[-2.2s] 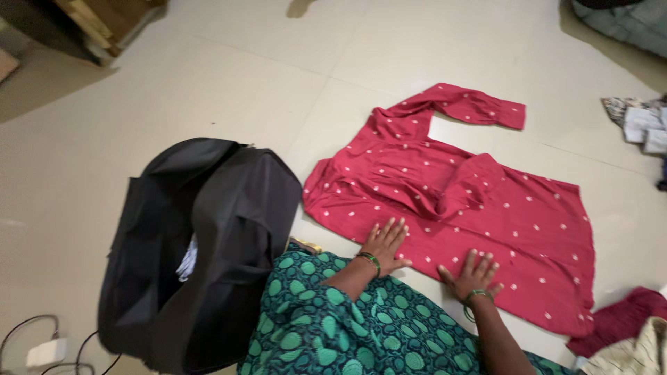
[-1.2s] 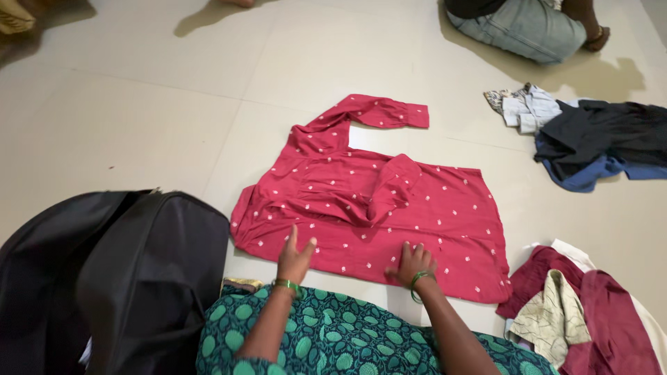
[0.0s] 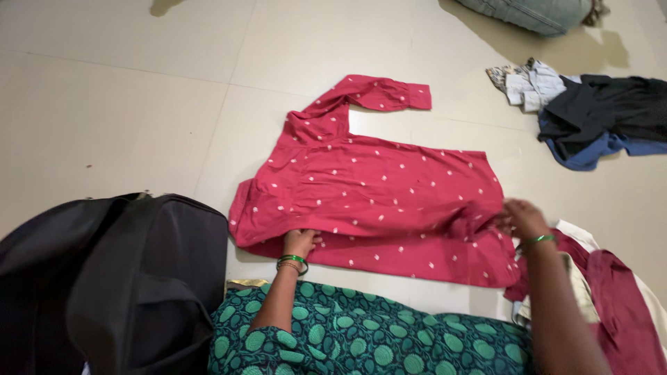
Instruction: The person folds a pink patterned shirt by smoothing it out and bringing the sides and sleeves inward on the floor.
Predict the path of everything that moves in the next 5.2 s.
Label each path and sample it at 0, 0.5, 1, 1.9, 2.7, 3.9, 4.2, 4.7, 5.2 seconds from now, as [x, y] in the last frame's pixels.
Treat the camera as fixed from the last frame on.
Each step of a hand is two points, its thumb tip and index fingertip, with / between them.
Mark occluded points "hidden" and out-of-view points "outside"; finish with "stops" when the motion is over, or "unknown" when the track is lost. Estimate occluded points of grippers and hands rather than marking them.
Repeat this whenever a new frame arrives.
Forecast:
left hand: [315, 227]/[318, 228] [309, 222]/[312, 224] [300, 213]/[302, 218] [303, 237]/[304, 237] [271, 243]/[269, 242] [336, 243]/[333, 217] [339, 244]/[330, 212] [340, 255]/[328, 213] [341, 255]/[330, 213]
right hand: [505, 201]/[503, 202] [472, 251]/[504, 229] [503, 213]/[504, 212] [524, 251]/[521, 248] [512, 266]/[512, 264] [372, 252]/[380, 220] [377, 250]/[386, 220] [332, 243]/[335, 216] [365, 227]/[374, 202]

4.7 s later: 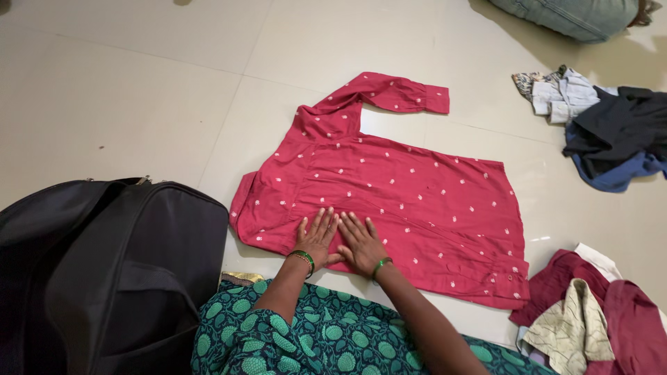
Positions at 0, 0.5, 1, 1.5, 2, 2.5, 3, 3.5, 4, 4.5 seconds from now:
left hand: [345, 258]/[336, 215] [347, 258]/[338, 214] [341, 241]/[330, 207] [329, 214]/[326, 211] [328, 211]/[324, 210] [355, 225]/[353, 201] [328, 225]/[329, 199] [344, 240]/[349, 214] [333, 236]/[336, 209] [331, 237]/[335, 210]
right hand: [338, 245]/[342, 218] [373, 230]/[384, 205] [427, 235]/[430, 218] [481, 246]/[484, 238] [485, 234]/[487, 234] [426, 229]/[441, 205] [403, 253]/[418, 222] [401, 253]/[416, 223] [398, 243]/[415, 217] [354, 248]/[364, 218]

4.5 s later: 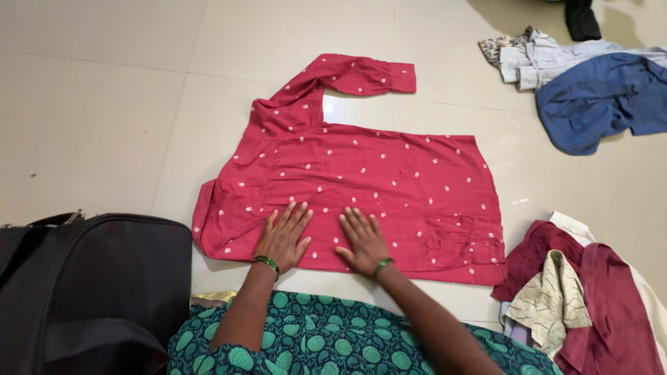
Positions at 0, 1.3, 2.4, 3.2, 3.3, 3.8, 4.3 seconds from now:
pink patterned shirt: [349, 196] [361, 220] [367, 224] [367, 218] [366, 217] [364, 243] [359, 251]
left hand: [308, 240]/[309, 211] [306, 296]/[302, 266] [305, 210]/[287, 182] [295, 130]/[271, 109] [293, 127]/[279, 117] [247, 184]/[249, 187] [241, 233]/[253, 221]
right hand: [334, 249]/[342, 216] [444, 329]/[431, 290] [450, 193]/[464, 168] [475, 179]/[472, 173] [475, 183]/[472, 175] [494, 247]/[489, 238] [498, 268]/[491, 260]

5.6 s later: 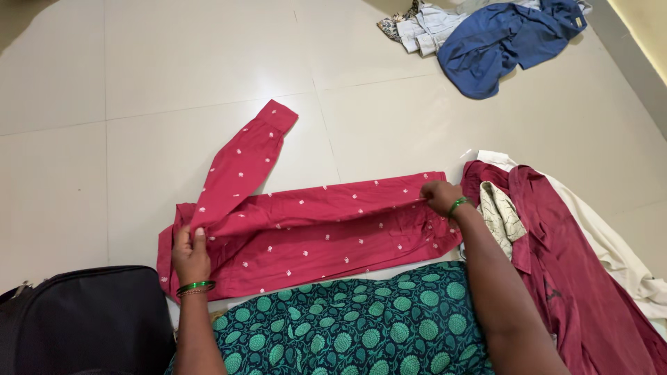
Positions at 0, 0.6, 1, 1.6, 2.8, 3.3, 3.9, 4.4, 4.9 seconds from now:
pink patterned shirt: [313, 229] [318, 232] [317, 239] [323, 242] [318, 237] [306, 232] [297, 238] [311, 240] [310, 239]
left hand: [201, 228]/[202, 226] [198, 254]/[203, 248] [192, 260]/[195, 253] [188, 253]/[182, 252] [178, 219]/[170, 206] [195, 228]/[186, 208] [199, 231]/[188, 210] [201, 230]/[195, 207] [195, 218]/[174, 203]
right hand: [427, 202]/[423, 199] [436, 220]/[434, 221] [420, 228]/[422, 231] [406, 244]/[404, 242] [382, 228]/[386, 225] [267, 179]/[265, 164] [314, 265]/[300, 273] [326, 224]/[324, 199] [329, 233]/[330, 202]

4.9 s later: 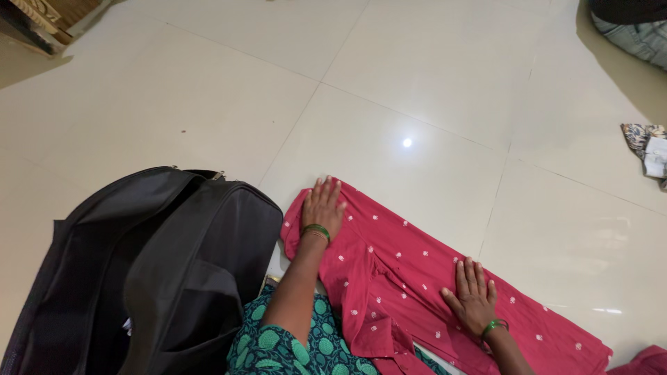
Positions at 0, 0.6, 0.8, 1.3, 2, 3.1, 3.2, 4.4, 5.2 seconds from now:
pink patterned shirt: [427, 286] [426, 285] [420, 289] [435, 283] [423, 276] [424, 276] [425, 276] [423, 273] [417, 281]
left hand: [345, 202]/[336, 179] [358, 213]/[347, 190] [357, 211]/[346, 185] [359, 211]/[347, 185] [363, 214]/[352, 190] [364, 212]/[353, 187] [364, 213]/[353, 188] [362, 210]/[350, 184] [353, 209]/[341, 183]
right hand: [444, 291]/[462, 262] [440, 290]/[458, 261] [438, 288]/[456, 258] [391, 235]/[406, 216] [456, 268]/[484, 250] [603, 317]/[607, 331] [605, 319]/[607, 330] [463, 272]/[486, 252] [475, 272]/[507, 263]

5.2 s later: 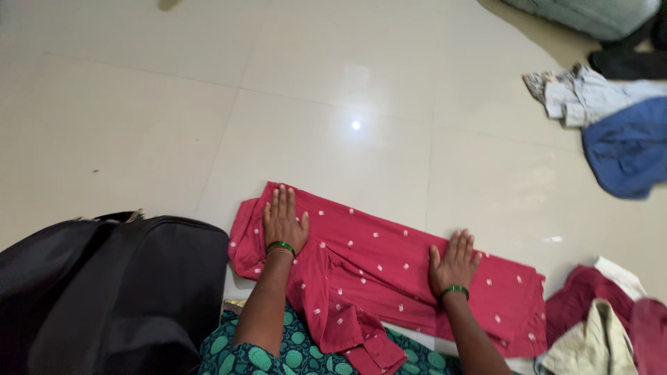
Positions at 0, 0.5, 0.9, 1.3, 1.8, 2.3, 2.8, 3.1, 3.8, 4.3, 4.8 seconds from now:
pink patterned shirt: [380, 269] [389, 265] [382, 263] [382, 267] [389, 271] [382, 262] [382, 262] [381, 261] [385, 263] [398, 268] [396, 272]
left hand: [304, 212]/[287, 188] [393, 244]/[367, 216] [341, 214]/[317, 192] [306, 203]/[286, 179] [312, 203]/[294, 180] [312, 205]/[293, 182] [314, 205]/[294, 182] [311, 202]/[292, 178] [299, 236]/[286, 213] [308, 262]/[306, 247] [307, 270]/[310, 251]
right hand: [433, 247]/[460, 231] [431, 248]/[457, 233] [430, 248]/[457, 234] [430, 249]/[457, 234] [357, 232]/[377, 207] [370, 242]/[387, 217] [489, 256]/[519, 248] [494, 257]/[525, 252] [421, 297]/[424, 260] [422, 298]/[416, 291] [454, 296]/[455, 290]

